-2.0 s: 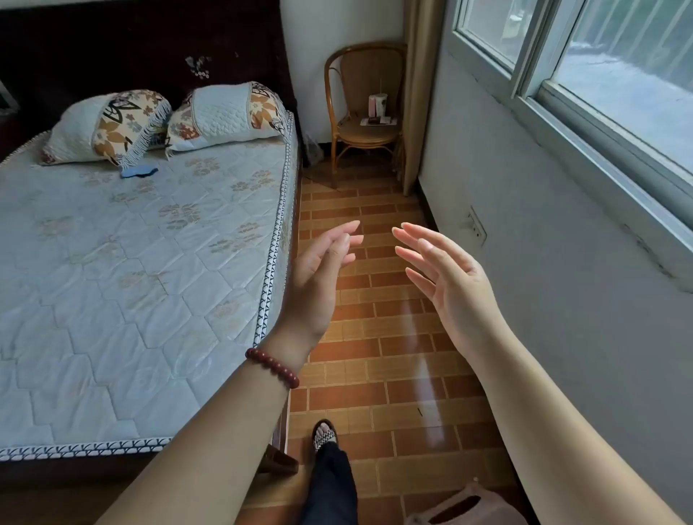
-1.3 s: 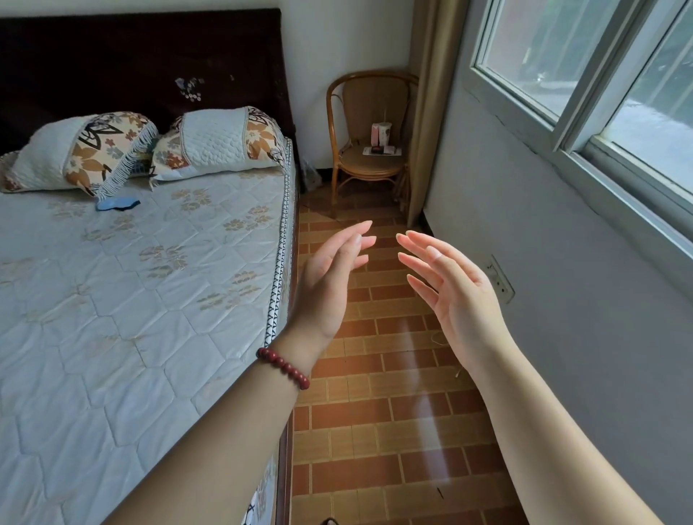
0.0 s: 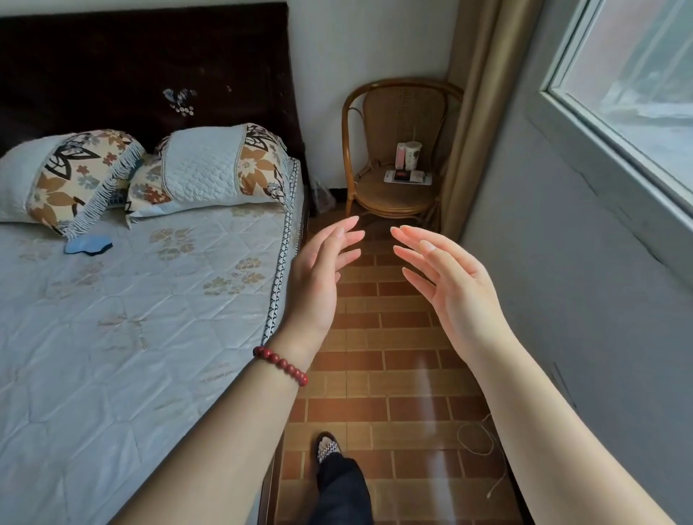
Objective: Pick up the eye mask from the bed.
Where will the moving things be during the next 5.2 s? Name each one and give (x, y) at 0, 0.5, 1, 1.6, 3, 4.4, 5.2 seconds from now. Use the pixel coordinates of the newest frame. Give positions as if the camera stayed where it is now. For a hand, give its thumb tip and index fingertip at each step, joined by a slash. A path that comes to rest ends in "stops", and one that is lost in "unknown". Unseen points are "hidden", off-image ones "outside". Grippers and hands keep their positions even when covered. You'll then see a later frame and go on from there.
left hand: (337, 227)/(361, 214) (288, 126)/(309, 124) (300, 85)/(314, 86) (308, 56)/(315, 58) (206, 35)/(213, 28) (103, 62)/(107, 61) (28, 66)/(31, 61)
right hand: (418, 240)/(395, 226) (341, 136)/(328, 128) (342, 93)/(332, 91) (342, 56)/(332, 57) (229, 31)/(221, 33) (125, 60)/(116, 58) (56, 63)/(46, 61)

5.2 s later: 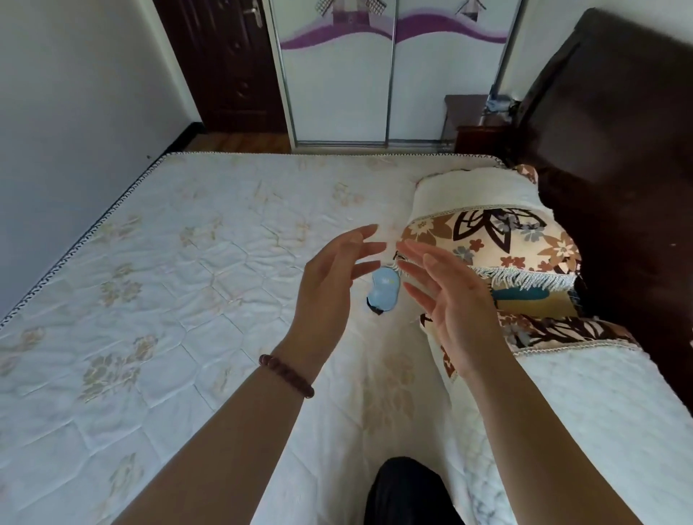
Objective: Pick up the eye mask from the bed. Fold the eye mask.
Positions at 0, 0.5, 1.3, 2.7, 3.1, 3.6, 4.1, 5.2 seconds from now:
light blue eye mask: (383, 289) (383, 289) (383, 289) (383, 289) (383, 289) (387, 291) (388, 288) (353, 211)
left hand: (354, 237)/(383, 227) (367, 204)/(386, 196) (375, 218)/(384, 215) (382, 283)/(384, 276) (376, 296)/(379, 289) (382, 302)/(379, 294) (381, 292)/(381, 279) (343, 226)/(335, 196)
right hand: (421, 254)/(406, 243) (410, 212)/(400, 204) (398, 221)/(395, 215) (387, 283)/(387, 276) (385, 295)/(389, 286) (391, 301)/(396, 293) (391, 292)/(402, 289) (359, 221)/(375, 203)

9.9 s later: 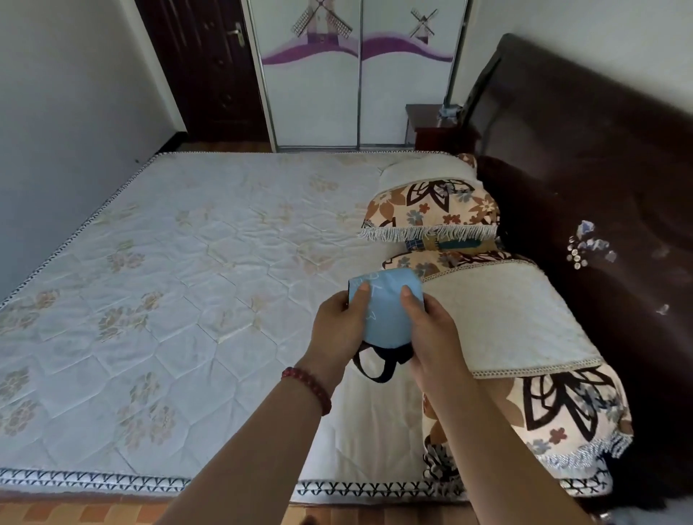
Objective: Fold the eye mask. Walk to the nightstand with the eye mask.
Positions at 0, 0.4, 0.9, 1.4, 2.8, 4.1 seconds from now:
light blue eye mask: (386, 308) (347, 277) (360, 260) (404, 237) (366, 261) outside
left hand: (368, 277)/(379, 298) (331, 252)/(340, 260) (343, 230)/(348, 239) (391, 204)/(389, 221) (336, 243)/(348, 235) outside
right hand: (400, 288)/(395, 289) (368, 249)/(357, 252) (378, 234)/(363, 239) (417, 210)/(407, 217) (370, 242)/(355, 239) outside

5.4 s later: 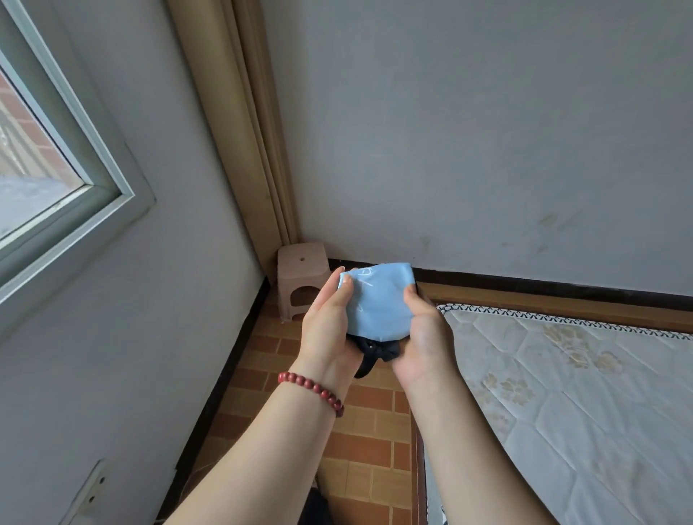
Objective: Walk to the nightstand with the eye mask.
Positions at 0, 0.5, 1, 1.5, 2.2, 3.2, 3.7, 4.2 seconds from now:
light blue eye mask: (379, 303) (344, 197) (374, 165) (419, 124) (457, 101) (554, 101) (639, 113) outside
left hand: (353, 276)/(360, 276) (324, 178)/(328, 175) (360, 148)/(362, 148) (409, 108)/(405, 102) (454, 84)/(453, 78) (554, 86)/(559, 89) (640, 97)/(646, 97) outside
right hand: (401, 283)/(384, 277) (361, 185)/(349, 181) (387, 155)/(378, 157) (431, 120)/(424, 114) (470, 97)/(463, 96) (567, 94)/(562, 95) (654, 106)/(651, 111) outside

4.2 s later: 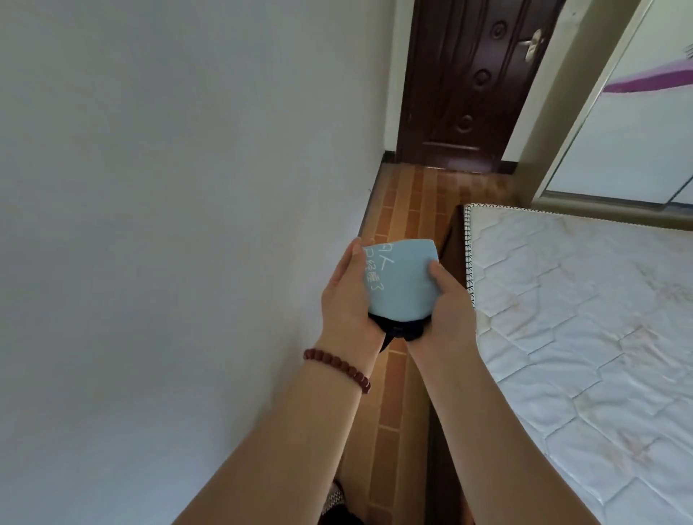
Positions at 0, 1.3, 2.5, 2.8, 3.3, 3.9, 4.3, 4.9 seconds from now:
light blue eye mask: (401, 281) (473, 121) (467, 73) (478, 60) (497, 54) (521, 43) (549, 50) (625, 51)
left hand: (369, 244)/(376, 240) (458, 103)/(459, 99) (458, 61)/(457, 55) (470, 46)/(470, 43) (492, 44)/(488, 46) (523, 34)/(525, 36) (551, 40)/(555, 42) (629, 39)/(633, 45)
right hand: (417, 263)/(404, 262) (484, 109)/(479, 111) (474, 65)/(470, 72) (485, 54)/(482, 60) (504, 45)/(499, 53) (528, 34)/(524, 40) (554, 46)/(554, 52) (630, 47)/(630, 53)

